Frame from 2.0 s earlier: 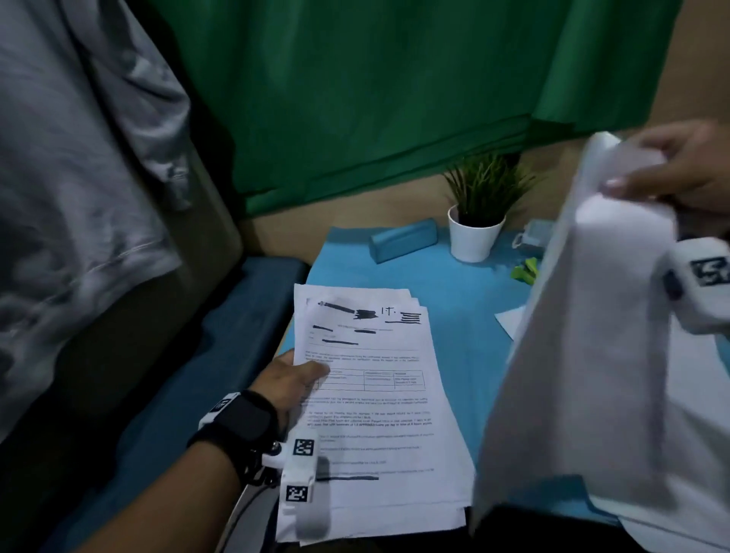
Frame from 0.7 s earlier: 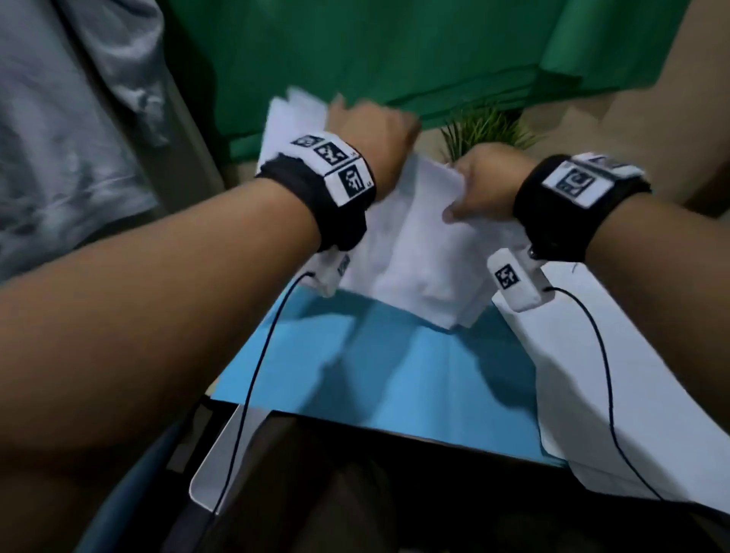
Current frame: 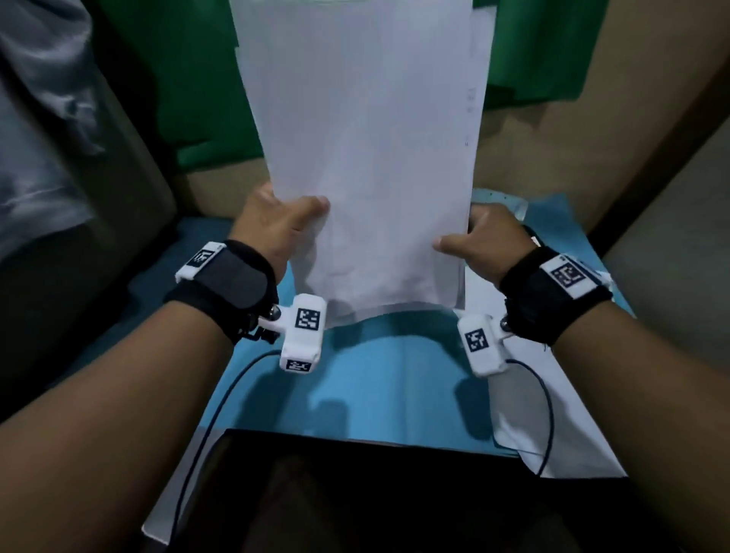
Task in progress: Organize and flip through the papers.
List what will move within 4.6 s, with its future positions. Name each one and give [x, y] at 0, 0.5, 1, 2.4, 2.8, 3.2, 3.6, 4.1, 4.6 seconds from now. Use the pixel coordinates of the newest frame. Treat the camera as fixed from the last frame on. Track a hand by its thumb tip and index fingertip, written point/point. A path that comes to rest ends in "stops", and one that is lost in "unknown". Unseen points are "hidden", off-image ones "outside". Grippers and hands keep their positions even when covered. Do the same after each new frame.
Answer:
stack of white papers: [371, 154] [394, 197] [326, 189] [353, 355] stops
blank white sheet: [542, 399] [542, 399] [542, 399] [542, 399] [542, 399] [542, 399] [668, 294] [418, 319] [403, 353]
sheets with printed table: hidden hidden hidden [468, 293] [468, 293] [468, 293] [468, 293] [468, 293] [562, 320]
left hand: [328, 197]/[322, 198] [351, 254]/[342, 234] [318, 245]/[321, 257] [293, 294]/[292, 300] [295, 296]/[290, 308] [294, 301]/[287, 310] [388, 278]/[363, 240] [372, 282]/[374, 280] [357, 314]/[358, 303]
right hand: [434, 239]/[429, 223] [424, 268]/[427, 253] [432, 284]/[432, 277] [573, 297]/[594, 297] [569, 309]/[621, 297] [577, 300]/[606, 299] [604, 231]/[619, 230] [587, 290]/[616, 296] [622, 259]/[636, 260]

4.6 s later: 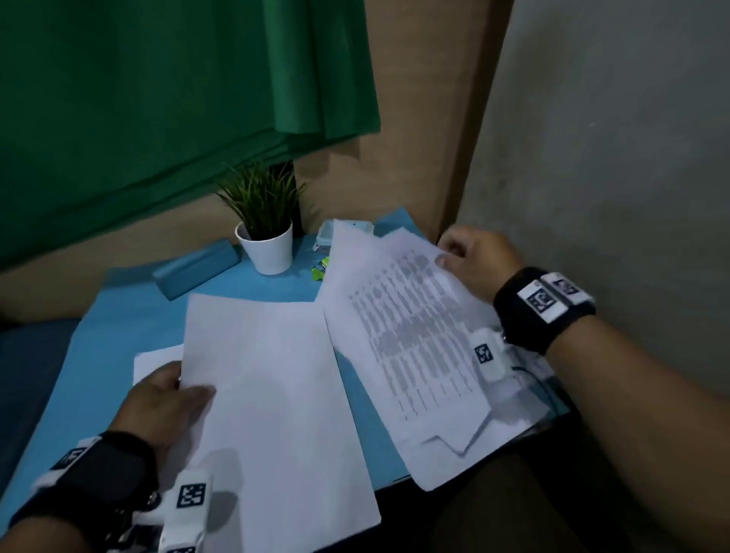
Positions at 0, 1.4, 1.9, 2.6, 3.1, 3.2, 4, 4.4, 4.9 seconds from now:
blank white sheet: [274, 416] [199, 447] [197, 416] [201, 322] [206, 288] [204, 282] [201, 194] hidden hidden
sheets with printed table: [408, 331] [307, 351] [300, 343] [256, 420] [232, 419] [231, 415] [247, 384] [232, 366] [278, 332]
blank white sheet: [456, 456] [456, 456] [456, 456] [456, 456] [456, 456] [456, 456] [401, 336] [300, 333] [304, 192]
left hand: [214, 393]/[214, 379] [147, 364]/[150, 378] [172, 364]/[157, 385] [151, 343]/[198, 367] [162, 379]/[164, 361] [158, 378]/[160, 356] [124, 346]/[133, 296] [166, 346]/[180, 338] [199, 309]/[211, 316]
right hand: [436, 263]/[444, 262] [360, 277]/[359, 287] [335, 288]/[328, 302] [306, 334]/[310, 344] [415, 315]/[442, 298] [423, 324]/[458, 310] [410, 288]/[407, 282] [318, 306]/[304, 300] [297, 296]/[302, 292]

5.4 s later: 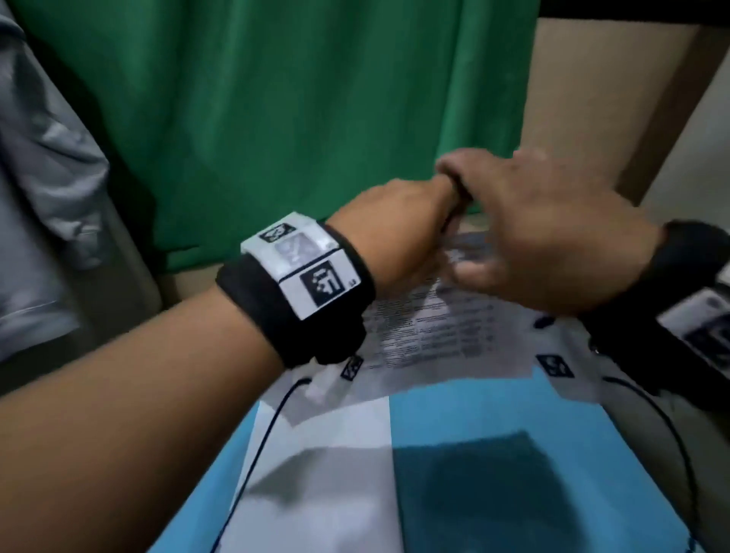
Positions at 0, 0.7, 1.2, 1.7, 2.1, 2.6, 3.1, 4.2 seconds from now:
stack of white papers: [325, 473] [325, 473] [325, 473] [325, 473] [325, 473] [325, 473] [325, 473] [319, 453]
sheets with printed table: [433, 325] [375, 276] [373, 293] [373, 346] [378, 339] [286, 247] [333, 460] [329, 446]
left hand: [445, 250]/[450, 216] [330, 322]/[342, 317] [321, 334]/[314, 312] [329, 362]/[322, 340] [336, 365]/[335, 351] [305, 305]/[328, 299] [274, 435]/[291, 430] [293, 399]/[284, 394]
right hand: [436, 254]/[442, 175] [441, 338]/[434, 320] [422, 350]/[424, 323] [400, 373]/[404, 349] [399, 393]/[403, 378] [376, 317]/[377, 299] [384, 376]/[367, 371] [361, 381]/[376, 333]

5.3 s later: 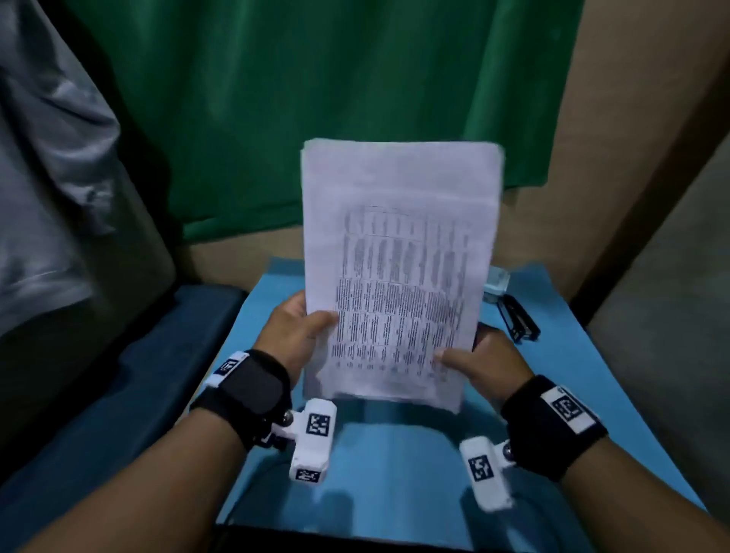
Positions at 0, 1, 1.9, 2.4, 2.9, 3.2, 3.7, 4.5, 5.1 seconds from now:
stack of white papers: [397, 274] [380, 296] [421, 428] [413, 405] [409, 407] [408, 405] [402, 418] [414, 433] [397, 405]
black stapler: [517, 318] [517, 318] [517, 318] [509, 307] [538, 254] [510, 232] [437, 275] [428, 289] [493, 321]
left hand: [330, 320]/[338, 306] [351, 359]/[345, 353] [385, 366]/[375, 370] [377, 342]/[378, 354] [373, 332]/[376, 347] [374, 324]/[376, 341] [377, 327]/[371, 347] [394, 340]/[386, 359] [354, 342]/[350, 356]
right hand: [434, 351]/[432, 337] [417, 380]/[413, 365] [409, 340]/[397, 331] [494, 317]/[517, 329] [520, 226]/[529, 238] [492, 207]/[514, 191] [436, 229]/[445, 231] [426, 243]/[429, 253] [484, 323]/[498, 320]

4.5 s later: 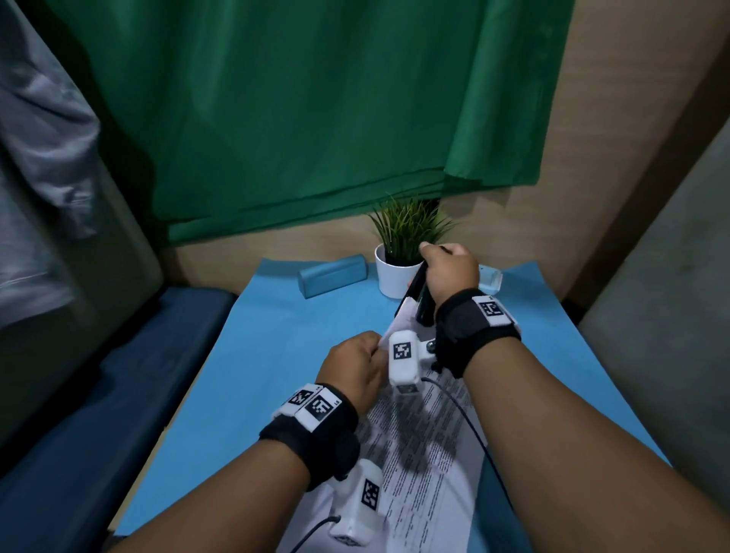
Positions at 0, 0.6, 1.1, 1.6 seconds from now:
stack of white papers: [411, 439] [392, 409] [398, 398] [397, 411]
black stapler: [423, 291] [487, 322] [497, 330] [497, 330]
left hand: [389, 344]/[381, 364] [348, 345]/[344, 360] [343, 333]/[338, 345] [334, 376]/[329, 376]
right hand: [420, 244]/[424, 254] [479, 324]/[493, 321] [432, 364]/[433, 353] [437, 372]/[453, 366]

